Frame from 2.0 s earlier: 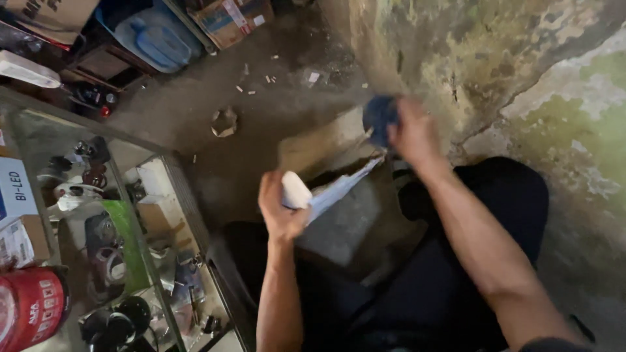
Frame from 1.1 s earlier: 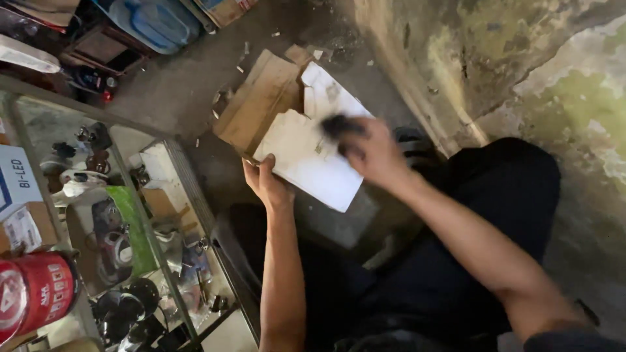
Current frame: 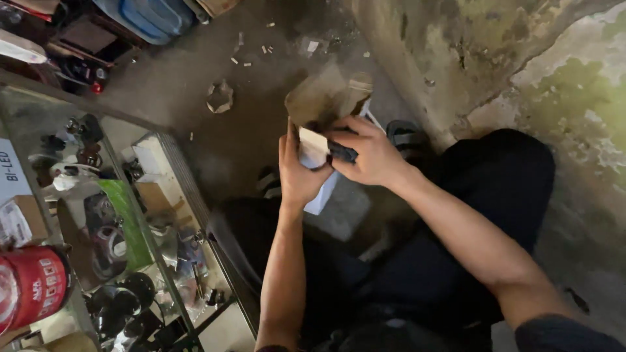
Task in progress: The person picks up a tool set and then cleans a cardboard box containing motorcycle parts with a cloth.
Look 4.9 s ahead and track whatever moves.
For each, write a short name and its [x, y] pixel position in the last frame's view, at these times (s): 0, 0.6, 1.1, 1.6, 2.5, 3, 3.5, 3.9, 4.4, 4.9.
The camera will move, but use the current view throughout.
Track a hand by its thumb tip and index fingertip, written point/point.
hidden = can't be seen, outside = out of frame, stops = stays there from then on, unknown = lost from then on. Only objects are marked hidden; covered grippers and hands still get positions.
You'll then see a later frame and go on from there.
white cardboard box: [328, 132] [320, 134] [334, 140] [339, 159] [339, 178] [336, 174] [337, 162] [337, 155] [334, 140] [320, 137]
dark blue cloth: [340, 151] [364, 106] [350, 134] [359, 143] [342, 139] [366, 109] [372, 112] [394, 119] [400, 93] [380, 110]
left hand: [330, 160]/[289, 118] [312, 173]/[271, 130] [327, 174]/[290, 124] [332, 173]/[300, 127] [337, 173]/[303, 127] [340, 182]/[325, 132] [333, 182]/[317, 135] [316, 181]/[297, 137] [299, 172]/[267, 131] [288, 168]/[250, 138]
right hand: [337, 156]/[331, 133] [372, 123]/[370, 99] [354, 143]/[348, 124] [352, 152]/[345, 132] [339, 148]/[341, 132] [359, 110]/[368, 102] [369, 104]/[374, 98] [400, 114]/[406, 102] [397, 84]/[408, 73] [380, 120]/[386, 103]

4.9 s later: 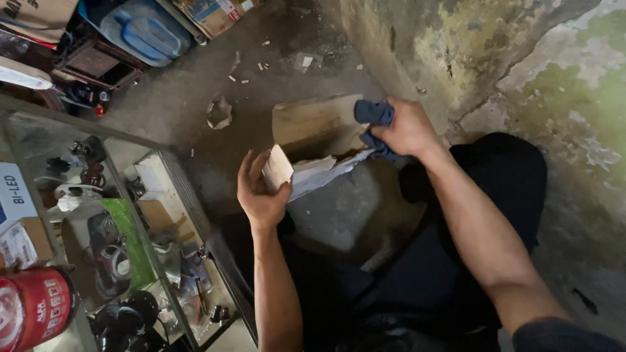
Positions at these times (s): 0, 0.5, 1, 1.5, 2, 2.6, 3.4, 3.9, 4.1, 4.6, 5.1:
white cardboard box: [318, 149] [314, 139] [287, 116] [288, 110] [306, 113] [306, 123] [308, 154] [289, 138] [297, 137] [314, 155] [315, 157]
dark blue cloth: [375, 121] [358, 118] [345, 122] [355, 139] [409, 107] [383, 126] [381, 114] [396, 114] [357, 126] [343, 144] [351, 145]
left hand: [288, 180]/[250, 152] [299, 163]/[262, 142] [259, 156]/[229, 147] [273, 155]/[282, 136] [280, 154]/[297, 147] [282, 160]/[288, 155] [269, 181]/[268, 165] [260, 162]/[246, 153] [275, 159]/[259, 153] [292, 169]/[267, 160] [294, 173]/[272, 162]
right hand: [375, 130]/[381, 115] [353, 126]/[373, 104] [335, 136]/[336, 120] [342, 147]/[360, 121] [416, 90]/[411, 77] [371, 126]/[373, 108] [369, 134]/[373, 98] [403, 104]/[403, 101] [347, 132]/[361, 115] [354, 158]/[346, 144] [353, 148]/[358, 137]

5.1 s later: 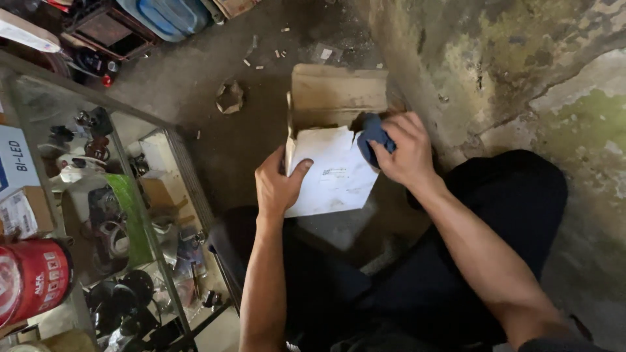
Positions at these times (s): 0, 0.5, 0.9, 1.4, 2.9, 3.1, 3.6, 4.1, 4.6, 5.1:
white cardboard box: [333, 147] [335, 150] [332, 151] [330, 149] [345, 175] [341, 170] [324, 154] [347, 166] stops
dark blue cloth: [373, 138] [365, 146] [384, 128] [357, 138] [354, 136] [362, 134] [363, 137] [382, 135] [370, 145] [366, 134]
left hand: [309, 160]/[286, 146] [316, 165]/[287, 145] [310, 158]/[288, 148] [310, 152]/[295, 146] [339, 158]/[313, 150] [339, 157]/[310, 145] [338, 168]/[312, 141] [340, 182]/[319, 146] [336, 195]/[334, 155] [329, 190]/[341, 156]
right hand: [374, 141]/[381, 131] [369, 157]/[373, 139] [381, 138]/[388, 120] [361, 141]/[364, 126] [352, 135]/[357, 120] [362, 126]/[371, 114] [363, 131]/[369, 120] [377, 136]/[379, 119] [360, 141]/[365, 122] [358, 136]/[368, 124]

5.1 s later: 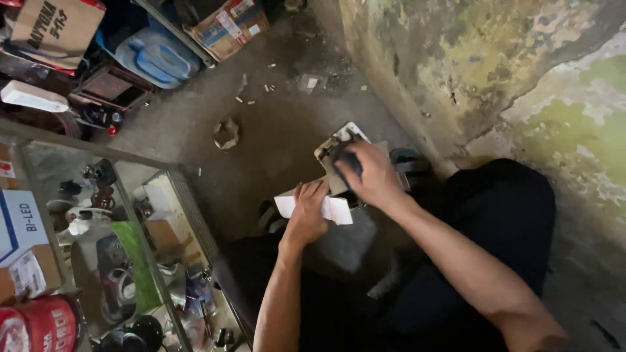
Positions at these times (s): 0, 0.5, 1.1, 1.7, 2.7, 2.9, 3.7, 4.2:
white cardboard box: [333, 194] [332, 193] [323, 180] [325, 184] [331, 185] [336, 183] [336, 188] [326, 176]
dark blue cloth: [347, 161] [341, 164] [369, 146] [409, 137] [371, 165] [361, 173] [345, 181] [385, 147]
left hand: [322, 216]/[329, 183] [327, 218]/[327, 185] [329, 227]/[327, 196] [312, 223]/[311, 189] [328, 204]/[307, 169] [343, 212]/[313, 172] [329, 209]/[317, 183] [308, 206]/[297, 176]
right hand: [340, 163]/[347, 151] [334, 168]/[344, 154] [370, 136]/[380, 127] [412, 114]/[425, 107] [365, 158]/[374, 146] [355, 175]/[364, 163] [343, 193]/[345, 177] [378, 133]/[387, 128]

